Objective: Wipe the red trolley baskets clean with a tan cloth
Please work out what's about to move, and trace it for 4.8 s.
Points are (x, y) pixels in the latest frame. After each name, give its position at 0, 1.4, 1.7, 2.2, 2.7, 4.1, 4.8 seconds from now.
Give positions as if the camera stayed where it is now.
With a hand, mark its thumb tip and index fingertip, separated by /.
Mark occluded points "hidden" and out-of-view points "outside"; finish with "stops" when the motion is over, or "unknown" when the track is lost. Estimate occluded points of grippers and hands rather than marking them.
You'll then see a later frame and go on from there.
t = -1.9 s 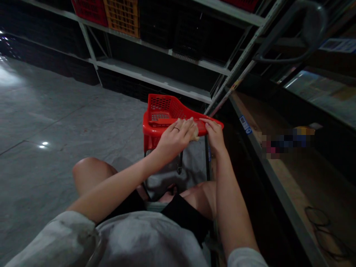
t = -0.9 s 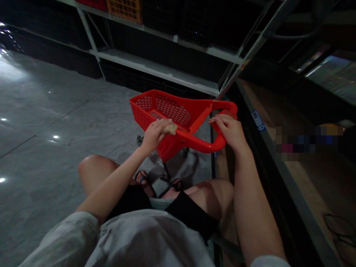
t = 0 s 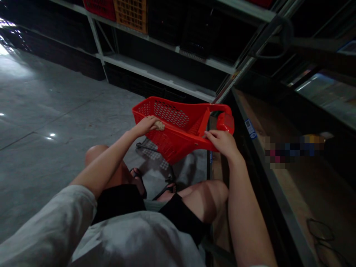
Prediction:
red plastic shopping trolley: (181, 128) (182, 133) (181, 136) (178, 134) (177, 134) (166, 129) (165, 126)
tan cloth: (159, 125) (196, 145) (138, 131) (193, 147) (168, 140) (174, 147) (187, 142)
left hand: (160, 127)/(163, 123) (191, 147)/(191, 141) (143, 132)/(141, 129) (189, 149)/(187, 144) (168, 143)/(164, 137) (176, 153)/(182, 145) (185, 154)/(195, 150)
right hand: (205, 132)/(204, 139) (211, 134)/(213, 141) (208, 135)/(211, 141) (203, 140)/(208, 145) (196, 138)/(201, 143) (200, 135)/(204, 141) (200, 135)/(204, 140)

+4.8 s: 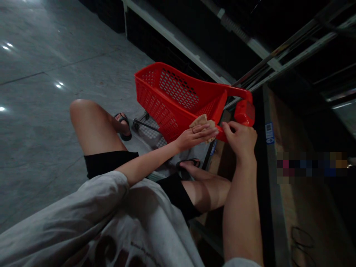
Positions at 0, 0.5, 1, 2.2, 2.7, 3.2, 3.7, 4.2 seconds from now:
red plastic shopping trolley: (186, 102) (188, 102) (192, 105) (202, 96) (203, 87) (201, 87) (202, 86) (203, 85)
tan cloth: (202, 126) (188, 131) (158, 98) (181, 101) (196, 98) (186, 103) (195, 99) (197, 103)
left hand: (197, 138)/(208, 137) (185, 137)/(195, 134) (156, 96)/(161, 91) (177, 102)/(178, 97) (191, 101)/(198, 92) (191, 95)/(195, 96) (185, 92)/(178, 97) (187, 92)/(179, 98)
right hand: (224, 122)/(223, 129) (215, 118)/(216, 125) (207, 117)/(209, 124) (195, 107)/(197, 100) (201, 102)/(202, 99) (187, 106)/(189, 99) (195, 102)/(198, 97) (196, 102)/(197, 98)

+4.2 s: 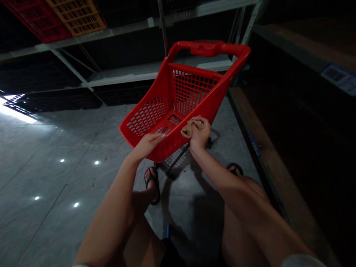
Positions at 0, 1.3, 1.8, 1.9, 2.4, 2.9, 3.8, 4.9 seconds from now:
tan cloth: (190, 128) (154, 156) (167, 143) (170, 143) (169, 140) (170, 157) (198, 127) (199, 142)
left hand: (167, 135)/(165, 144) (167, 134)/(163, 143) (165, 138)/(162, 145) (166, 139)/(164, 145) (159, 134)/(154, 146) (162, 130)/(151, 143) (181, 123)/(175, 130) (178, 124)/(172, 131)
right hand: (189, 129)/(187, 123) (157, 161)/(152, 161) (168, 141)/(165, 139) (171, 144)/(167, 142) (174, 142)/(171, 140) (175, 154)/(170, 155) (205, 124)/(199, 121) (207, 141)/(200, 141)

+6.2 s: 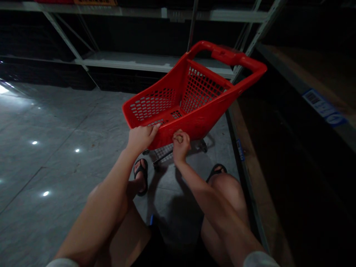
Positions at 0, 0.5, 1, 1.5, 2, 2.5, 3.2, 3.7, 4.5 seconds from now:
red plastic shopping trolley: (184, 106) (183, 104) (185, 107) (186, 107) (184, 106) (182, 103) (184, 102) (188, 102) (183, 98)
tan cloth: (178, 138) (200, 125) (198, 126) (196, 128) (203, 113) (180, 133) (194, 133) (211, 116) (198, 145)
left hand: (158, 125)/(150, 135) (161, 128)/(153, 138) (163, 130)/(155, 141) (171, 131)/(164, 141) (158, 130)/(152, 138) (164, 129)/(160, 138) (170, 139)/(165, 134) (183, 139)/(172, 138) (183, 135)/(172, 135)
right hand: (174, 138)/(173, 137) (205, 124)/(208, 122) unknown

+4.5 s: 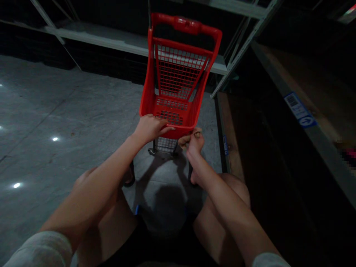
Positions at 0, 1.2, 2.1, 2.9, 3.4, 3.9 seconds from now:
red plastic shopping trolley: (175, 89) (166, 88) (166, 87) (165, 87) (160, 87) (155, 87)
tan cloth: (187, 139) (194, 129) (193, 126) (208, 117) (207, 116) hidden
left hand: (172, 128)/(162, 127) (168, 130)/(163, 132) (169, 130)/(167, 131) (175, 130)/(173, 130) stops
right hand: (190, 134)/(191, 133) (205, 126)/(199, 119) (198, 129)/(199, 120) (205, 122)/(210, 116) (207, 119)/(210, 115) unknown

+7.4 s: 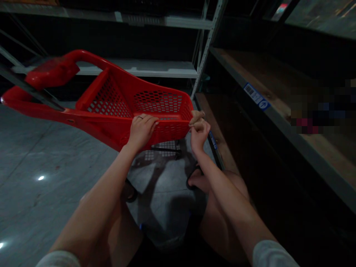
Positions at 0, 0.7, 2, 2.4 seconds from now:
red plastic shopping trolley: (123, 110) (132, 110) (143, 111) (144, 112)
tan cloth: (196, 118) (168, 124) (205, 117) (187, 139)
left hand: (157, 122)/(158, 120) (166, 125)/(168, 125) (157, 125)/(150, 126) (155, 124)/(149, 126)
right hand: (194, 126)/(199, 119) (176, 131)/(171, 118) (208, 126)/(206, 118) (188, 144)/(184, 138)

